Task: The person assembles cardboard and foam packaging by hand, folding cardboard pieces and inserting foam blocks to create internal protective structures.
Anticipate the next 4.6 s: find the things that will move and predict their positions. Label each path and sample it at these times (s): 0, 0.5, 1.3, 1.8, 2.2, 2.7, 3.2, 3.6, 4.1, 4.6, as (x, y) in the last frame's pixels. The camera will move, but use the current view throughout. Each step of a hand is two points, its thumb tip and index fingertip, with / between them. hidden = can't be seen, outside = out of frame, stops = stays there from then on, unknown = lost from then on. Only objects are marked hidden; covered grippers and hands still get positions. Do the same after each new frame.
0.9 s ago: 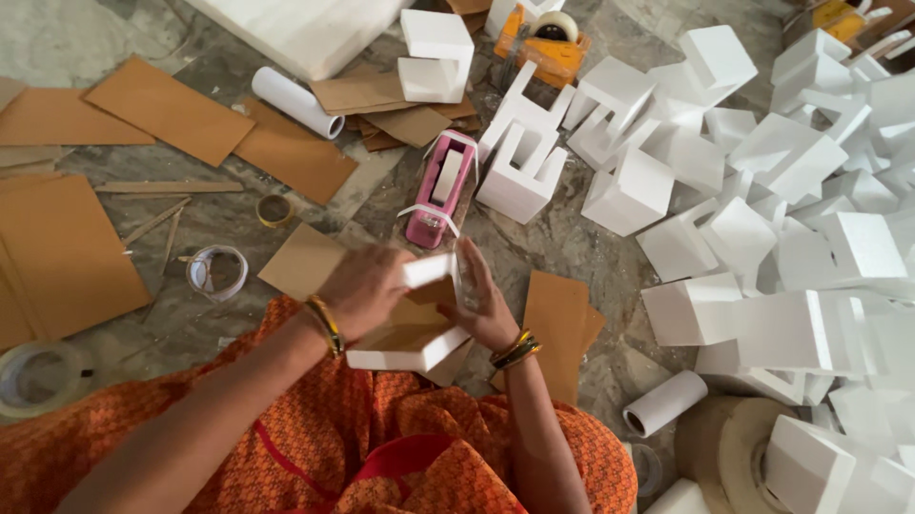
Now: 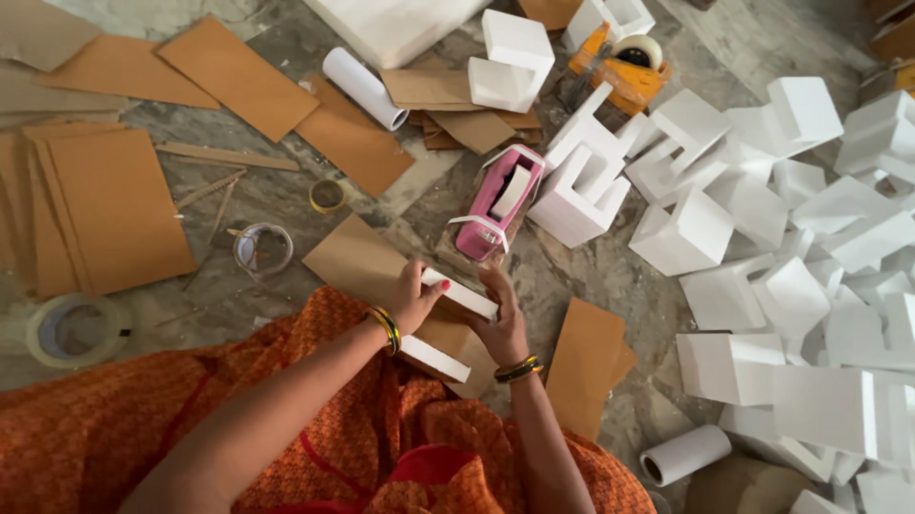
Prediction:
U-shaped white foam piece with brown cardboard cover: (445, 326) (440, 316) (457, 310) (458, 317) (459, 316) (465, 323) (461, 298) (470, 298) (462, 292) (456, 301)
left hand: (445, 283)/(426, 267) (458, 252)/(439, 248) (449, 289)/(444, 289) (452, 286)/(442, 260) (486, 249)/(471, 255) (471, 280)/(468, 276) (469, 271)/(492, 238) (464, 282)/(484, 244) (465, 275)/(484, 241) (476, 291)/(474, 264)
right hand: (465, 315)/(483, 277) (465, 298)/(476, 274) (478, 299)/(488, 275) (484, 305)/(489, 281) (485, 301)/(489, 275) (482, 307)/(488, 280) (482, 280)/(491, 256) (540, 239)/(538, 237) (499, 298)/(496, 297) (491, 307)/(484, 307)

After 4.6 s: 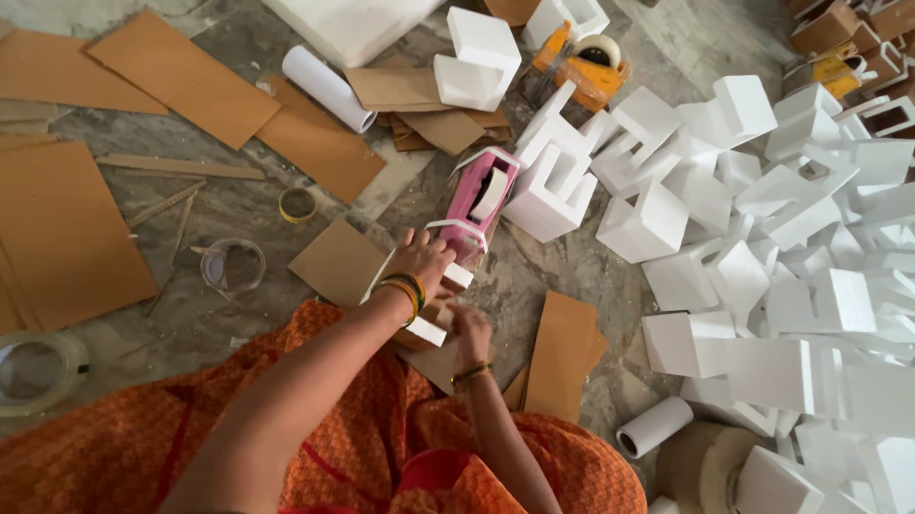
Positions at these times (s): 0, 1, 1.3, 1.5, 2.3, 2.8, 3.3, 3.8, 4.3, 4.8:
U-shaped white foam piece with brown cardboard cover: (427, 303) (423, 302) (412, 305) (427, 299) (434, 309) (412, 291) (414, 292) (425, 325) stops
left hand: (448, 293)/(444, 264) (436, 271)/(442, 263) (411, 281)/(425, 260) (409, 290)/(395, 249) (452, 235)/(438, 236) (418, 284)/(410, 287) (431, 300)/(422, 277) (446, 282)/(435, 277) (458, 254)/(445, 256) (441, 278)/(432, 269)
right hand: (458, 304)/(451, 304) (453, 266)/(454, 270) (455, 308)/(452, 305) (454, 309)/(461, 290) (456, 292)/(472, 264) (449, 291)/(461, 264) (443, 300)/(464, 267) (457, 322)/(467, 283) stops

